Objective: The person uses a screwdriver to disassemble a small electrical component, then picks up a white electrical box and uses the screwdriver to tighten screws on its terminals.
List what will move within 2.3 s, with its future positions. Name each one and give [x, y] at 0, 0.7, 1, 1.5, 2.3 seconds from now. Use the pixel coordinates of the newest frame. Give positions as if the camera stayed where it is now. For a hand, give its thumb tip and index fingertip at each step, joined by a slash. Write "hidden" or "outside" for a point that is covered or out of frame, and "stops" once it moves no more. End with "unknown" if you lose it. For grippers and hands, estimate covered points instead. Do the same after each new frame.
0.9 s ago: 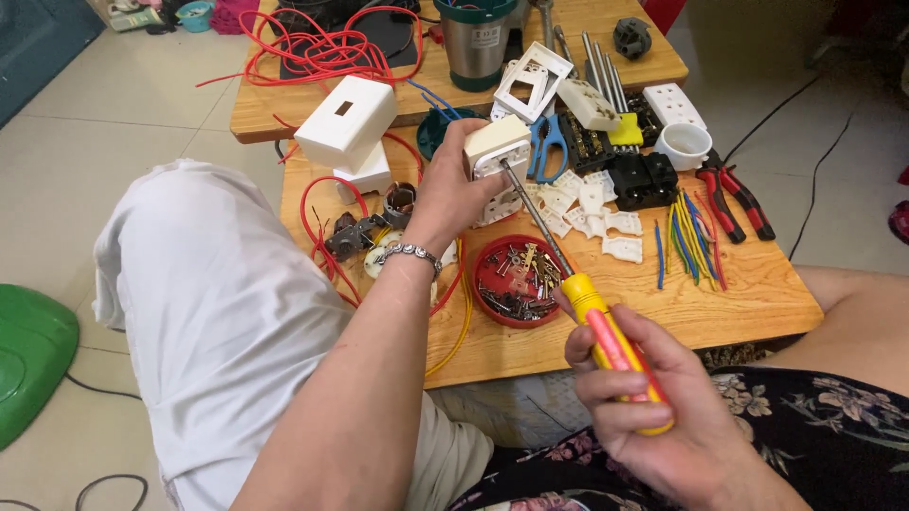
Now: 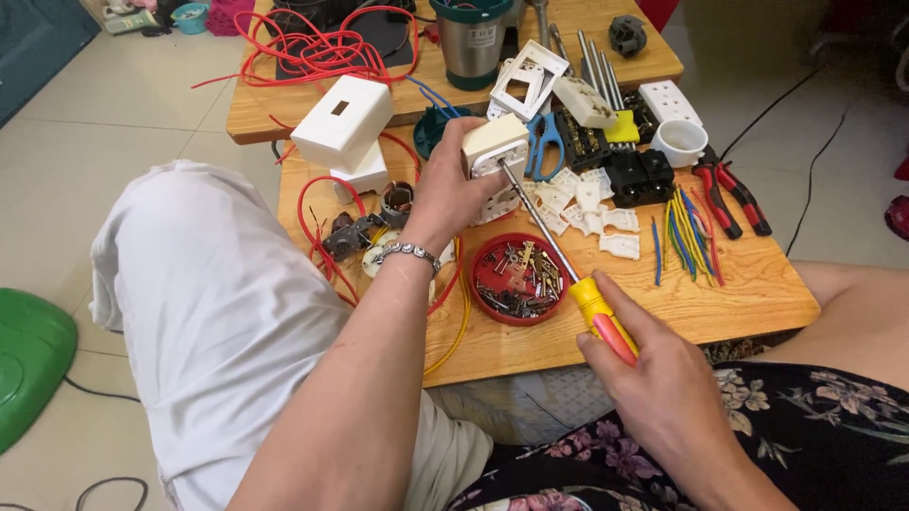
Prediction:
yellow and red screwdriver: [587, 295] [603, 280] [592, 280] [584, 283] [585, 284]
right hand: [587, 341]/[597, 274] [613, 328]/[620, 265] [645, 307]/[581, 288] [614, 316]/[587, 293] [637, 310]/[591, 321]

